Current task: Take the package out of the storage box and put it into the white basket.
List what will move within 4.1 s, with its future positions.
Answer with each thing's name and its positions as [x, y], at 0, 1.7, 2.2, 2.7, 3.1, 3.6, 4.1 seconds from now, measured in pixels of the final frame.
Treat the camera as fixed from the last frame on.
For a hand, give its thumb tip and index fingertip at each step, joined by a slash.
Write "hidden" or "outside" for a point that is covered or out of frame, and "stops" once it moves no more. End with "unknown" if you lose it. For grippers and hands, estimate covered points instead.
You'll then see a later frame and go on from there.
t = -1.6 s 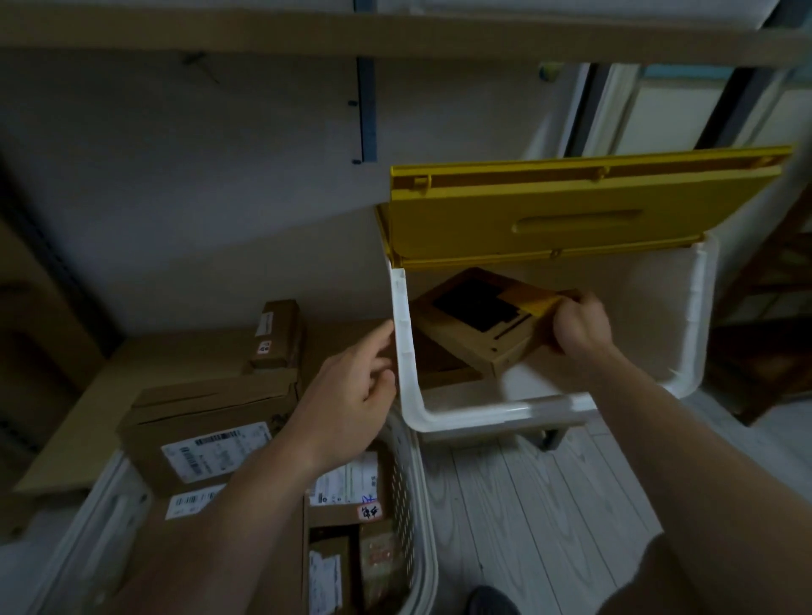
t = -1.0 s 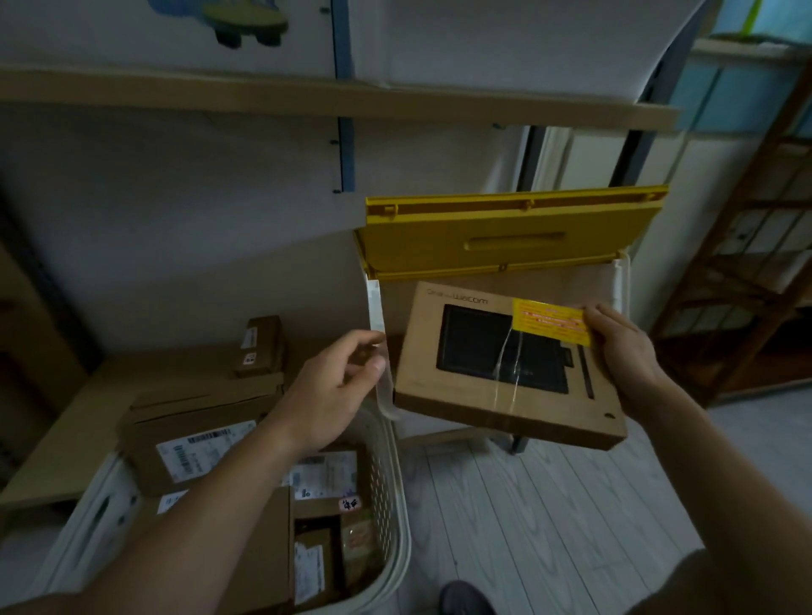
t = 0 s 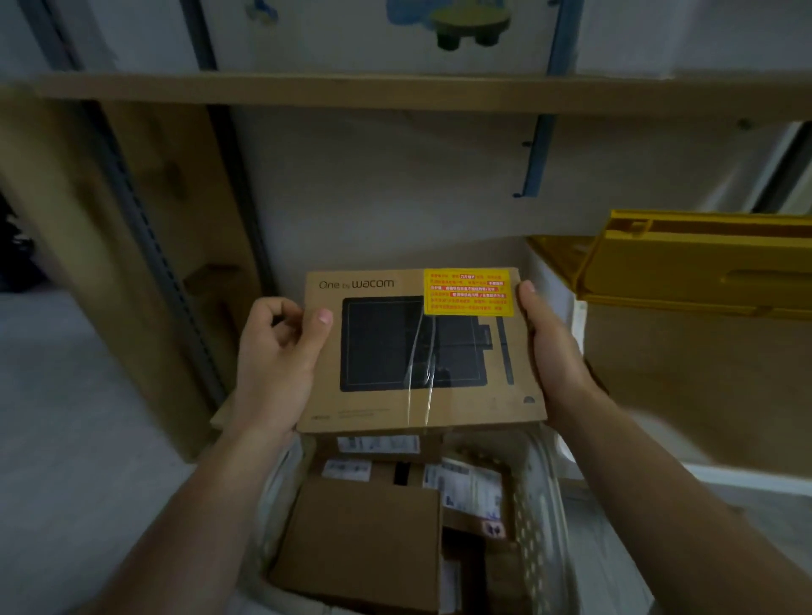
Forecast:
One by Wacom cardboard box: [422, 349] [401, 324] [406, 328] [409, 330] [384, 301] [412, 297] [407, 304]
right hand: [523, 282]/[481, 304] [413, 313]/[416, 304] [453, 296]/[480, 287] [480, 289]/[496, 270] [464, 305]/[478, 278] [472, 287]/[488, 256] [468, 294]/[478, 249]

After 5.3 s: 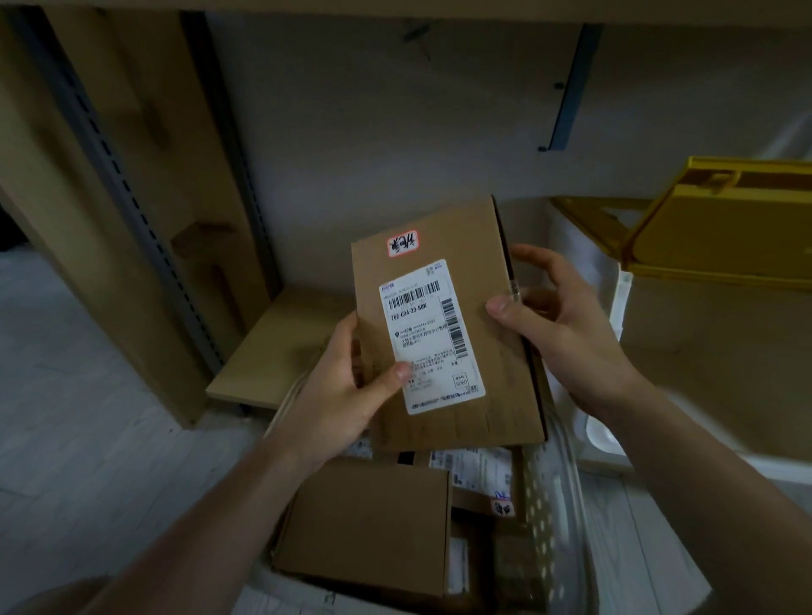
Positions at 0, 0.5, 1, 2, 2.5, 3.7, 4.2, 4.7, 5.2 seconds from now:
One by Wacom cardboard box: [444, 325] [513, 370] [518, 365] [520, 368] [521, 403] [343, 444] [350, 438] [366, 428] [366, 428]
flat cardboard box with handwriting: [626, 386] [626, 386] [626, 386] [626, 386] [626, 386] [626, 386] [626, 386] [626, 386] [613, 373]
plain flat brown mailer box: [365, 526] [365, 526] [392, 531] [390, 432] [386, 429] [430, 365] stops
left hand: [412, 368]/[384, 307] [448, 445]/[457, 396] [352, 591]/[431, 491] [373, 415]/[386, 390] [361, 404]/[369, 368] [285, 418]/[289, 379] [312, 398]/[316, 351] [442, 370]/[447, 322] [593, 355]/[586, 317]
right hand: [494, 299]/[509, 247] [532, 339]/[556, 269] [543, 329]/[567, 266] [552, 334]/[560, 271] [540, 358]/[534, 294] [330, 422]/[320, 388] [343, 399]/[339, 354] [478, 375]/[477, 339] [618, 371]/[622, 349]

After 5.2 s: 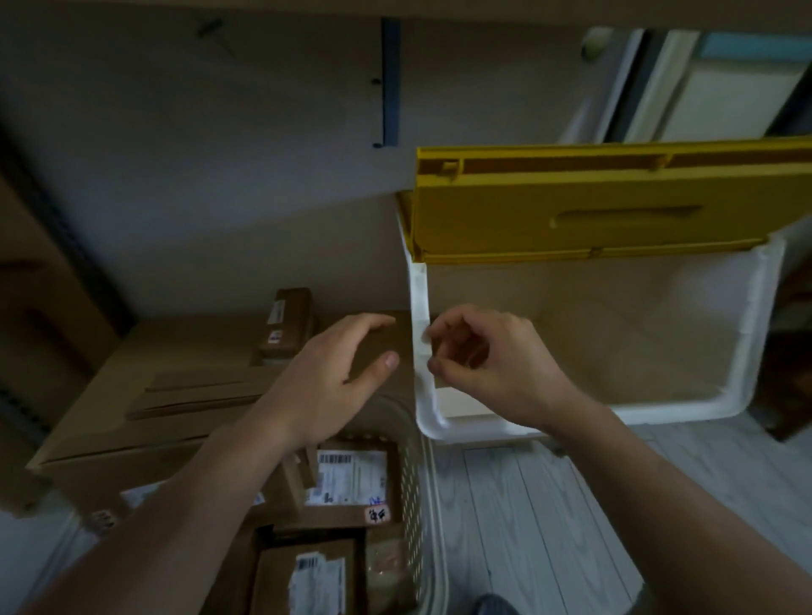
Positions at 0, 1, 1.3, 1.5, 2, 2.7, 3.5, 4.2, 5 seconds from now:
flat cardboard box with handwriting: [457, 357] [457, 339] [465, 335] [477, 346] [546, 369] [422, 403] [219, 344] [175, 301] [181, 318]
left hand: [397, 351]/[397, 312] [431, 336]/[427, 318] [433, 338]/[431, 311] [434, 353]/[433, 319] [412, 393]/[423, 345] [263, 366]/[247, 386] [56, 333]/[53, 351] [43, 349]/[126, 286] [52, 329]/[71, 270]
right hand: [428, 361]/[428, 339] [471, 332]/[494, 329] [481, 322]/[496, 323] [502, 316]/[505, 318] [630, 356]/[625, 347] [479, 305]/[458, 306] [295, 266]/[282, 287] [133, 306]/[136, 255] [171, 298]/[259, 226]

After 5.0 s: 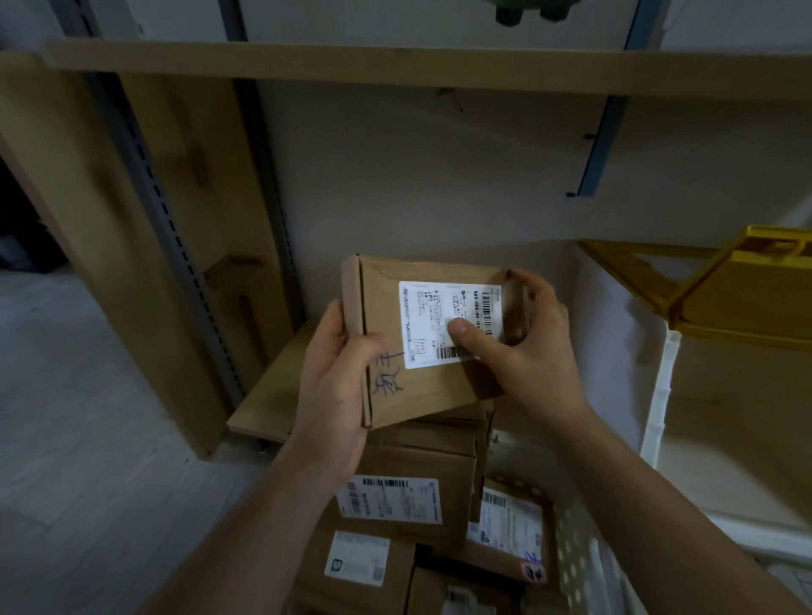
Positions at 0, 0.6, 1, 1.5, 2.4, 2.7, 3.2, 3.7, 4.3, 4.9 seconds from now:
flat cardboard box with handwriting: [434, 340] [417, 333] [422, 324] [453, 332] [428, 356] [411, 427] [362, 489] [356, 512] [382, 521] [382, 521]
left hand: [388, 339]/[394, 291] [337, 309]/[324, 284] [370, 326]/[318, 274] [392, 344]/[372, 359] [362, 333]/[359, 340] [331, 382]/[312, 344] [302, 466]/[308, 451] [321, 491]/[314, 460] [353, 439]/[340, 372] [438, 404]/[434, 346]
right hand: [451, 325]/[510, 270] [493, 318]/[522, 290] [499, 309]/[514, 293] [526, 292]/[559, 284] [474, 350]/[490, 306] [431, 392]/[424, 358] [355, 484]/[330, 442] [355, 506]/[328, 471] [373, 478]/[373, 430] [484, 419]/[488, 370]

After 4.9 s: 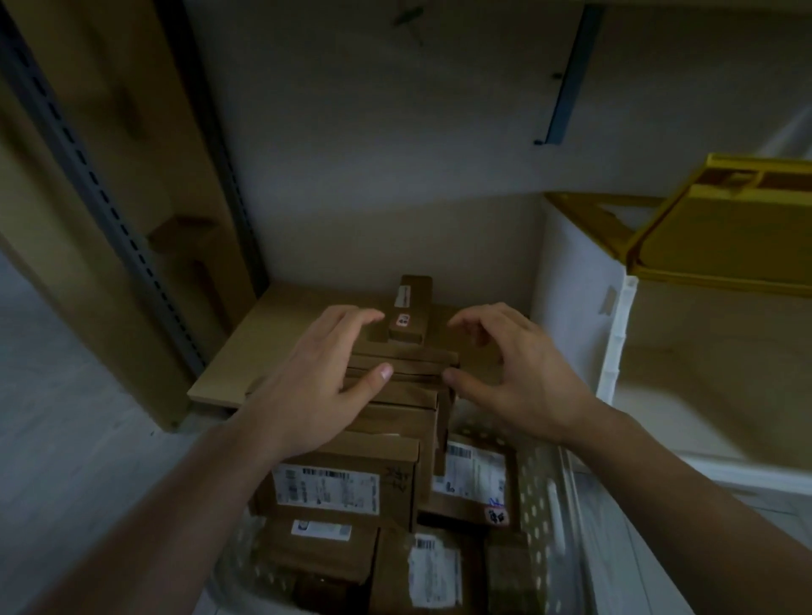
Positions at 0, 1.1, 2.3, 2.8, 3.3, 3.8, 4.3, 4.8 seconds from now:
small box with red-printed tape: [410, 309] [406, 316] [400, 268] [400, 284] [406, 290] [416, 287] [427, 282] [418, 278]
left hand: [393, 360]/[389, 301] [355, 298]/[350, 264] [416, 279]/[377, 247] [410, 289]/[388, 264] [408, 297]/[387, 258] [407, 305]/[390, 258] [383, 282]/[382, 253] [389, 295]/[368, 264]
right hand: [443, 374]/[447, 324] [379, 323]/[410, 304] [386, 355]/[432, 264] [430, 317]/[438, 278] [426, 300]/[434, 281] [450, 293]/[445, 278] [473, 282]/[457, 259] [476, 278]/[477, 263]

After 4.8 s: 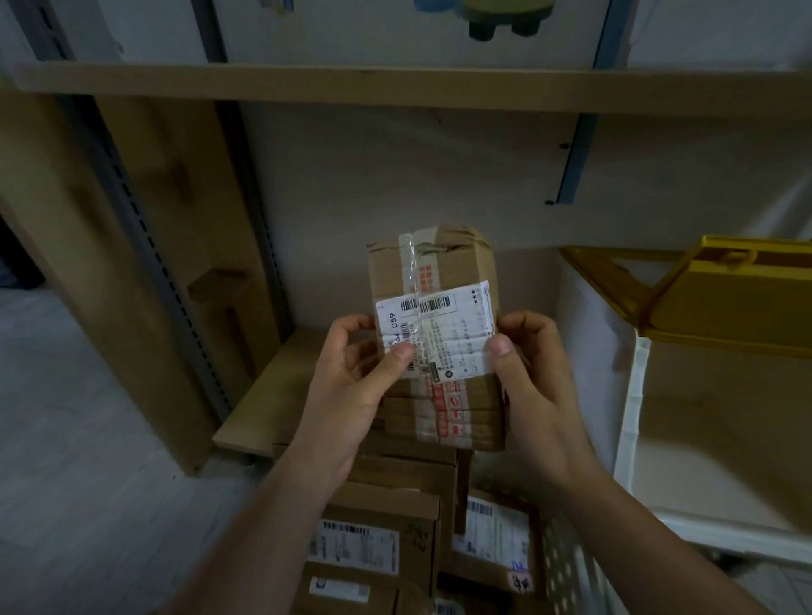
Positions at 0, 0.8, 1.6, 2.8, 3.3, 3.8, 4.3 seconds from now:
small box with red-printed tape: [438, 339] [454, 337] [466, 327] [455, 335] [454, 333] [458, 330] [462, 331]
left hand: [411, 357]/[392, 325] [439, 376]/[401, 317] [394, 344]/[369, 310] [392, 350]/[359, 305] [391, 350]/[358, 305] [393, 344]/[356, 302] [398, 340]/[349, 295]
right hand: [492, 342]/[493, 327] [484, 351]/[512, 318] [518, 322]/[548, 315] [511, 338]/[531, 320] [515, 339]/[532, 320] [517, 323]/[536, 317] [527, 335]/[554, 317]

